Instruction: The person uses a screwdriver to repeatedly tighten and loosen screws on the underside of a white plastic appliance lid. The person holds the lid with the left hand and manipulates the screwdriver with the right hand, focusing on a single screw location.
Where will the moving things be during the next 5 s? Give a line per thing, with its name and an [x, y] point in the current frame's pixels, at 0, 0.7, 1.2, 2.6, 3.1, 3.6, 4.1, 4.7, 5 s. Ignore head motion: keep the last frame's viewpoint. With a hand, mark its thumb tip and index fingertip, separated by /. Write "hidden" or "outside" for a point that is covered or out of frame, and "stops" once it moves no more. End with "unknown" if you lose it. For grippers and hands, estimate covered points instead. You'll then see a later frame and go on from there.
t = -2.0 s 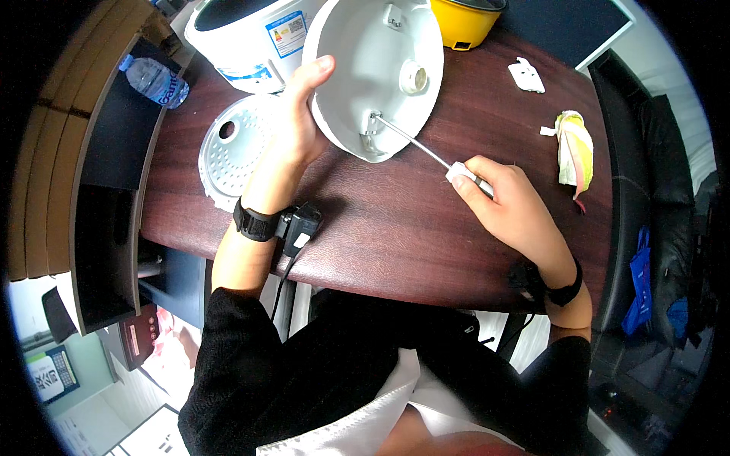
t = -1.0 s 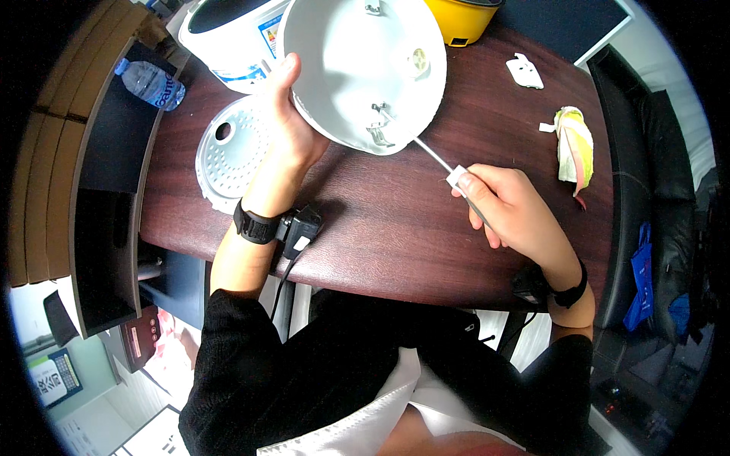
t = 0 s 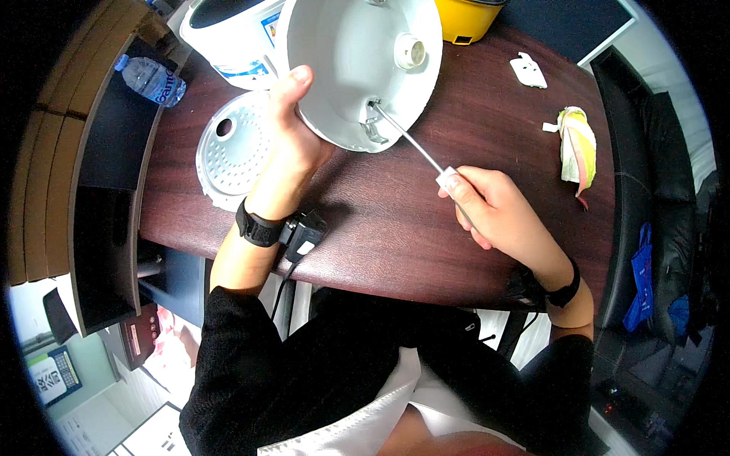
white plastic rice cooker lid: [359, 62] [365, 63] [376, 72] [365, 63] [350, 52] [367, 65] [367, 57] [387, 86] [393, 95]
screwdriver with grey and white handle: [447, 179] [443, 179] [469, 163] [458, 175] [452, 170] [450, 185] [449, 173] [489, 159] [487, 158]
left hand: [304, 63]/[339, 36] [324, 66]/[354, 47] [319, 51]/[346, 32] [333, 74]/[354, 52] [311, 98]/[339, 60] [354, 132]/[342, 78] [353, 124]/[337, 63] [295, 40]/[338, 32] [315, 42]/[355, 38]
right hand: [449, 181]/[452, 206] [452, 170]/[438, 204] [480, 174]/[485, 162] [467, 188]/[468, 172] [454, 177]/[453, 194] [449, 196]/[454, 194] [450, 183]/[445, 186] [496, 175]/[495, 146] [495, 174]/[493, 147]

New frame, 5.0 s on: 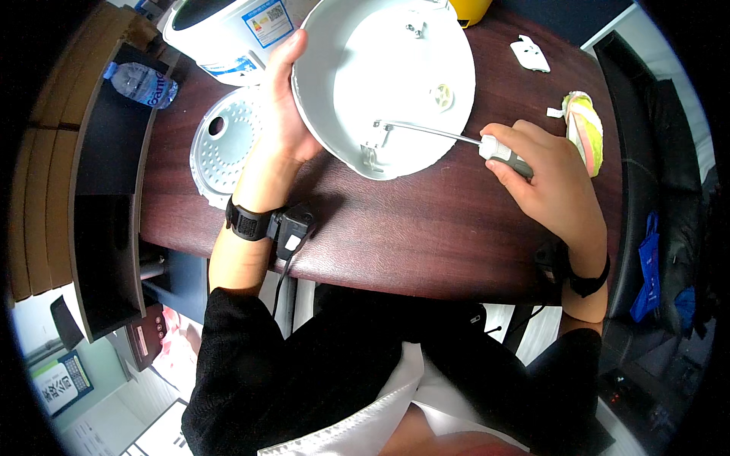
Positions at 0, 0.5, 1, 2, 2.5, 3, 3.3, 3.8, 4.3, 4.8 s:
white plastic rice cooker lid: [383, 83] [387, 85] [385, 87] [384, 69] [378, 61] stops
screwdriver with grey and white handle: [488, 146] [486, 152] [482, 152] [462, 150] [451, 158] [457, 151] [459, 153] [450, 160] [441, 169] [459, 146]
left hand: [294, 33]/[340, 26] [303, 34]/[348, 29] [317, 29]/[363, 32] [344, 74]/[353, 73] [346, 80]/[349, 76] [351, 62]/[352, 52] [338, 49]/[342, 39] [341, 54]/[364, 64] [344, 57]/[360, 69] [336, 60]/[356, 73]
right hand: [496, 163]/[494, 134] [494, 169]/[492, 140] [488, 167]/[486, 144] [464, 165]/[467, 153] [446, 176]/[455, 180] [456, 158]/[471, 170] [453, 160]/[472, 166] [446, 164]/[465, 181] [442, 164]/[440, 194] [455, 154]/[469, 162]

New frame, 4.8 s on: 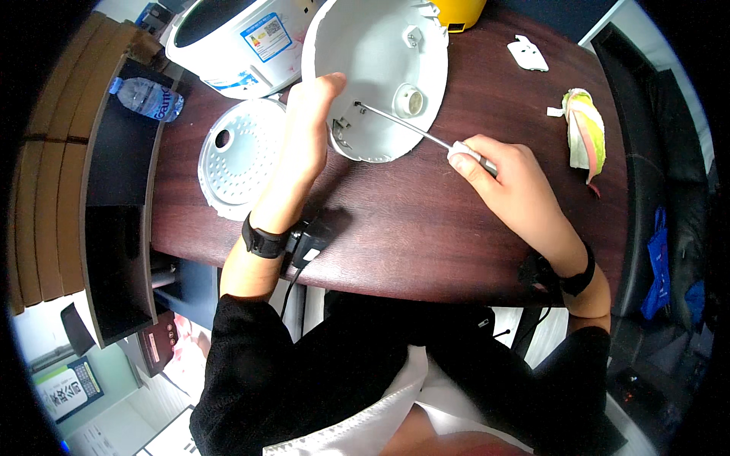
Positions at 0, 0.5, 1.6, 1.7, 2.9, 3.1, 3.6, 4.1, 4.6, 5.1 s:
white plastic rice cooker lid: [376, 73] [369, 71] [379, 76] [381, 76] [439, 77] [439, 77] [440, 77] [445, 87] [420, 129] [393, 93]
screwdriver with grey and white handle: [457, 152] [440, 170] [482, 141] [482, 142] [564, 100] [569, 102] [572, 103] [565, 92] [531, 94] [523, 115]
left hand: [332, 73]/[353, 84] [337, 85]/[350, 98] [313, 66]/[328, 62] [314, 67]/[328, 63] [397, 111]/[381, 81] [394, 108]/[380, 82] [399, 110]/[382, 81] [350, 73]/[368, 76] [314, 92]/[380, 89] [341, 97]/[383, 66]
right hand: [453, 160]/[468, 167] [436, 175]/[455, 195] [486, 150]/[495, 146] [487, 151]/[496, 146] [533, 93]/[534, 75] [538, 94]/[539, 74] [539, 94]/[543, 78] [534, 93]/[533, 76] [507, 98]/[501, 87] [528, 132]/[514, 103]

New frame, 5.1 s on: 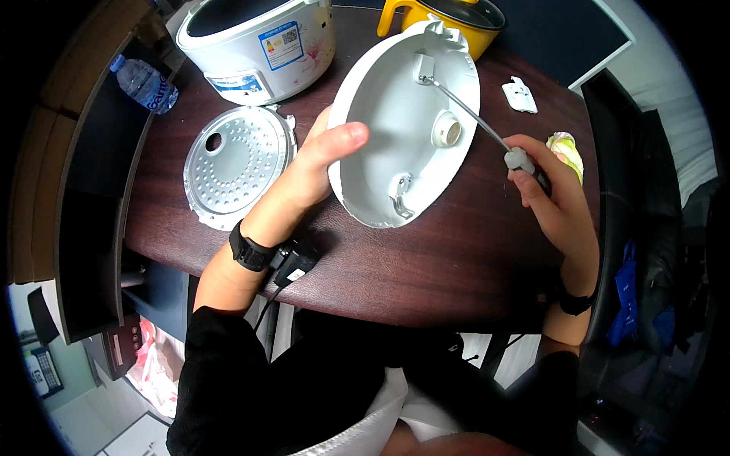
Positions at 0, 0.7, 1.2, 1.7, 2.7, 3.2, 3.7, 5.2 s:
screwdriver with grey and white handle: [516, 158] [519, 164] [514, 163] [506, 167] [508, 169] [520, 167] [525, 166] [515, 180]
left hand: [361, 123]/[393, 96] [367, 136]/[400, 91] [375, 154]/[394, 89] [367, 154]/[378, 81] [345, 151]/[375, 82] [345, 150]/[376, 88] [347, 143]/[374, 87] [344, 157]/[375, 95]
right hand: [519, 175]/[510, 147] [521, 177]/[513, 151] [518, 176]/[504, 153] [511, 180]/[498, 159] [509, 185]/[510, 156] [518, 183]/[523, 151] [525, 182]/[528, 150] [512, 196]/[513, 162]

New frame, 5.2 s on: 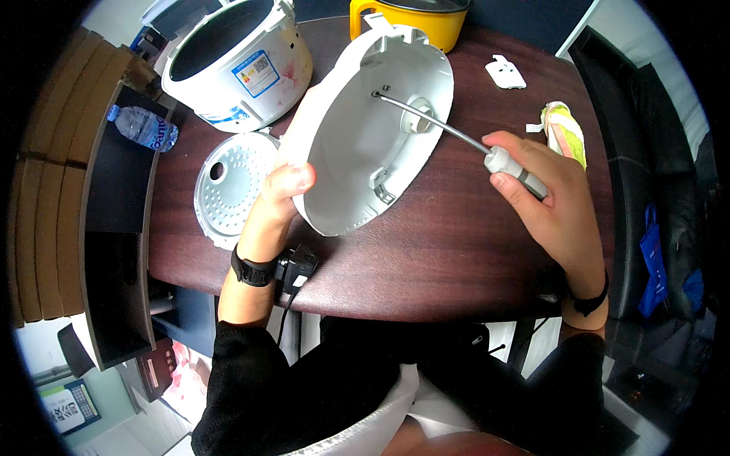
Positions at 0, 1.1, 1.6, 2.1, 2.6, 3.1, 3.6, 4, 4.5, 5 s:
white plastic rice cooker lid: [370, 128] [366, 128] [366, 127] [362, 125] [360, 119] [371, 138] [367, 137] [359, 127] [357, 132] [368, 143]
screwdriver with grey and white handle: [496, 158] [489, 153] [494, 156] [476, 163] [460, 173] [509, 152] [491, 162] [452, 183] [477, 163] [501, 156]
left hand: [314, 169]/[346, 103] [307, 160]/[340, 94] [304, 154]/[340, 94] [305, 172]/[338, 99] [323, 164]/[333, 86] [291, 188]/[305, 136] [304, 183]/[325, 122] [303, 171]/[325, 110] [302, 161]/[331, 102] [306, 156]/[340, 96]
right hand: [495, 176]/[490, 141] [491, 169]/[490, 136] [496, 172]/[494, 139] [475, 177]/[466, 157] [474, 178]/[444, 169] [511, 169]/[509, 133] [492, 177]/[481, 145] [457, 193]/[434, 178] [476, 180]/[471, 150] [499, 172]/[496, 138]

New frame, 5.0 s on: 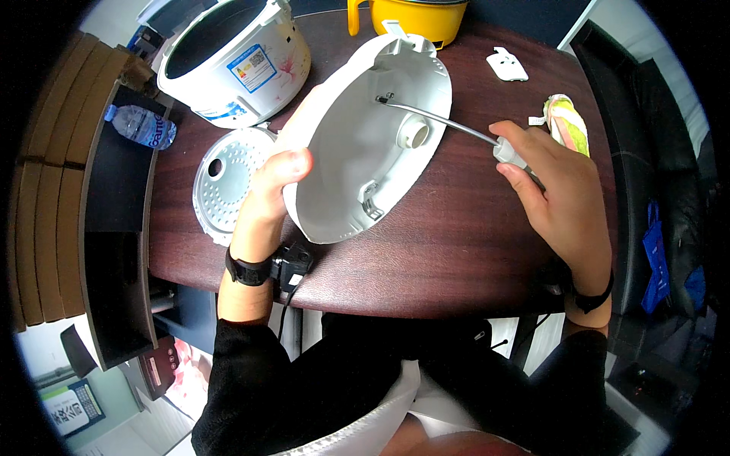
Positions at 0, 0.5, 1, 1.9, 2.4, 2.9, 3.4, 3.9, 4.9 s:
white plastic rice cooker lid: [366, 137] [357, 122] [354, 123] [357, 126] [359, 129] [363, 131] [359, 125] [363, 135] [370, 124]
screwdriver with grey and white handle: [504, 149] [464, 169] [473, 158] [464, 169] [482, 151] [483, 159] [466, 168] [493, 150] [470, 167]
left hand: [302, 151]/[337, 89] [318, 157]/[334, 82] [307, 166]/[333, 81] [310, 147]/[340, 94] [295, 147]/[334, 102] [314, 149]/[344, 94] [310, 156]/[336, 95] [307, 147]/[343, 98] [321, 156]/[331, 89]
right hand: [502, 166]/[499, 130] [468, 177]/[447, 168] [473, 174]/[462, 154] [469, 170]/[446, 174] [479, 167]/[475, 140] [482, 175]/[472, 147] [473, 169]/[445, 170] [491, 166]/[492, 133] [459, 180]/[480, 187]

